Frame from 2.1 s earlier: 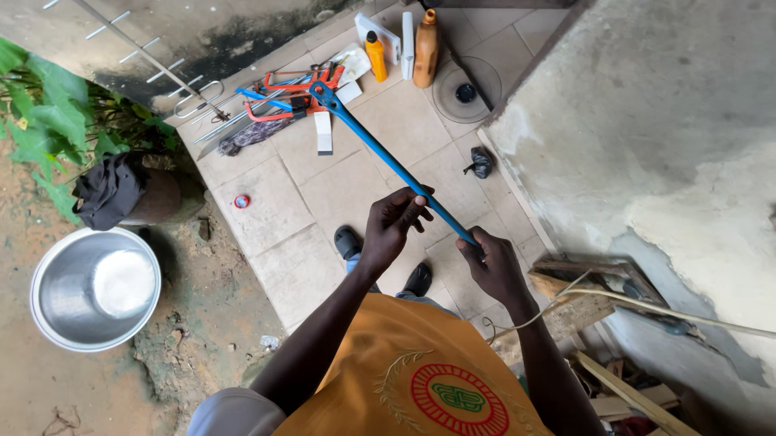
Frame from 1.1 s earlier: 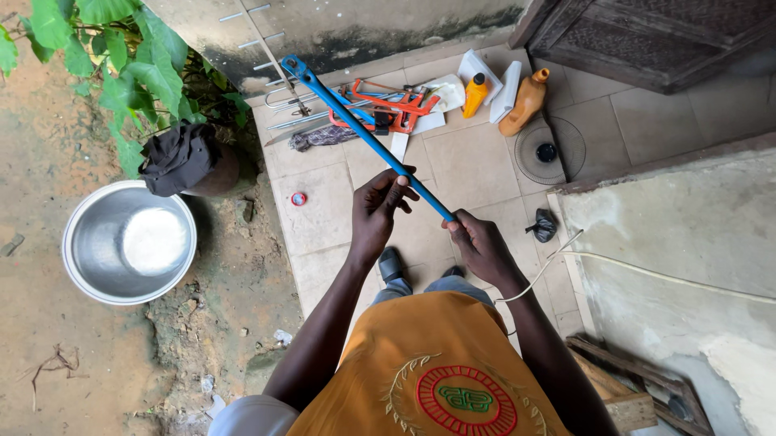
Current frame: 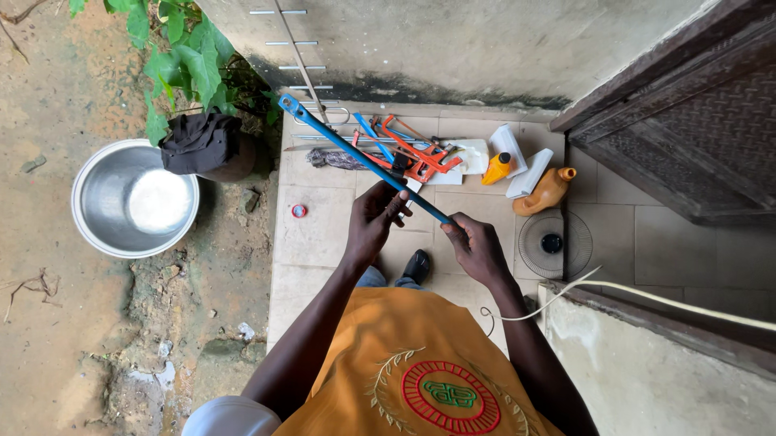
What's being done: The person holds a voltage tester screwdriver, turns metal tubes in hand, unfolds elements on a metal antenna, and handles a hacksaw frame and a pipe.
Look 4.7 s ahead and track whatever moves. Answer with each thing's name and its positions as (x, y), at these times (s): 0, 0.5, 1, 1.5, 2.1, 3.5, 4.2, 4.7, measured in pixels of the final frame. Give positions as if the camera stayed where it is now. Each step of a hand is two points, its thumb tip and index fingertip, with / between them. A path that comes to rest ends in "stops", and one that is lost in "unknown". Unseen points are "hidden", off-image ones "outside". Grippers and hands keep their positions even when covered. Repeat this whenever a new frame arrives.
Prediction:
blue metal bar with a flattened end: (367, 162) (369, 107) (364, 79) (358, 66) (357, 71) (433, 117) stops
left hand: (406, 194)/(408, 186) (397, 141)/(398, 146) (374, 120)/(377, 126) (369, 132)/(372, 139) (374, 122)/(374, 123) (383, 130)/(384, 131) (384, 135)/(384, 135) (404, 141)/(403, 136)
right hand: (445, 226)/(447, 231) (448, 199)/(444, 200) (427, 157)/(422, 168) (408, 131)/(405, 141) (389, 117)/(385, 122) (415, 148)/(417, 145) (404, 152)/(402, 149) (418, 144)/(413, 142)

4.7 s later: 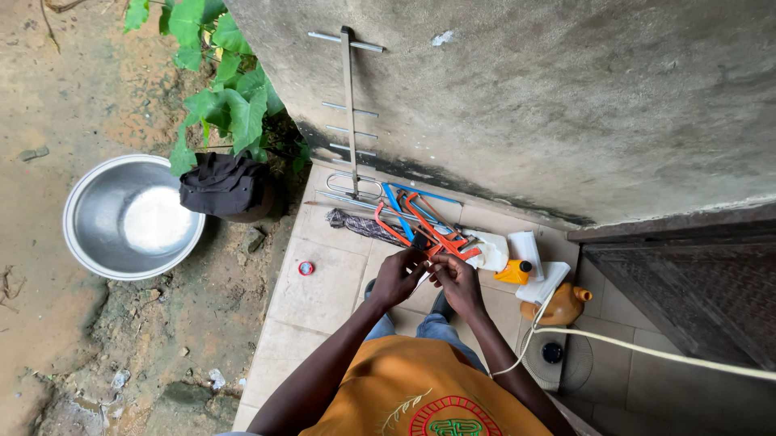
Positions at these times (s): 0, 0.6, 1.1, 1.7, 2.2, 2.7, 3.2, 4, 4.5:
left hand: (426, 264)/(425, 257) (470, 299)/(464, 291) (469, 351)/(462, 345) (379, 402)/(376, 395) outside outside outside outside outside
right hand: (437, 264)/(431, 259) (486, 296)/(479, 291) (487, 335)/(477, 329) (400, 375)/(393, 371) (297, 417)/(294, 418) outside outside outside outside

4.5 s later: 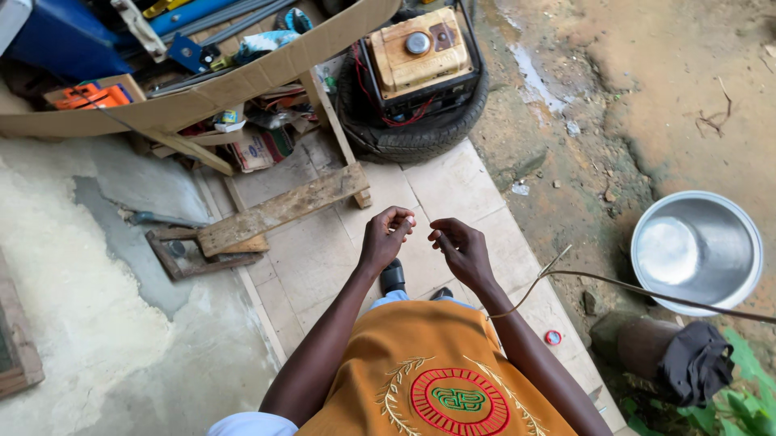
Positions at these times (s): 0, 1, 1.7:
left hand: (412, 219)/(414, 218) (383, 95)/(382, 98) (311, 48)/(313, 50)
right hand: (435, 232)/(431, 226) (409, 95)/(405, 96) (344, 45)/(336, 41)

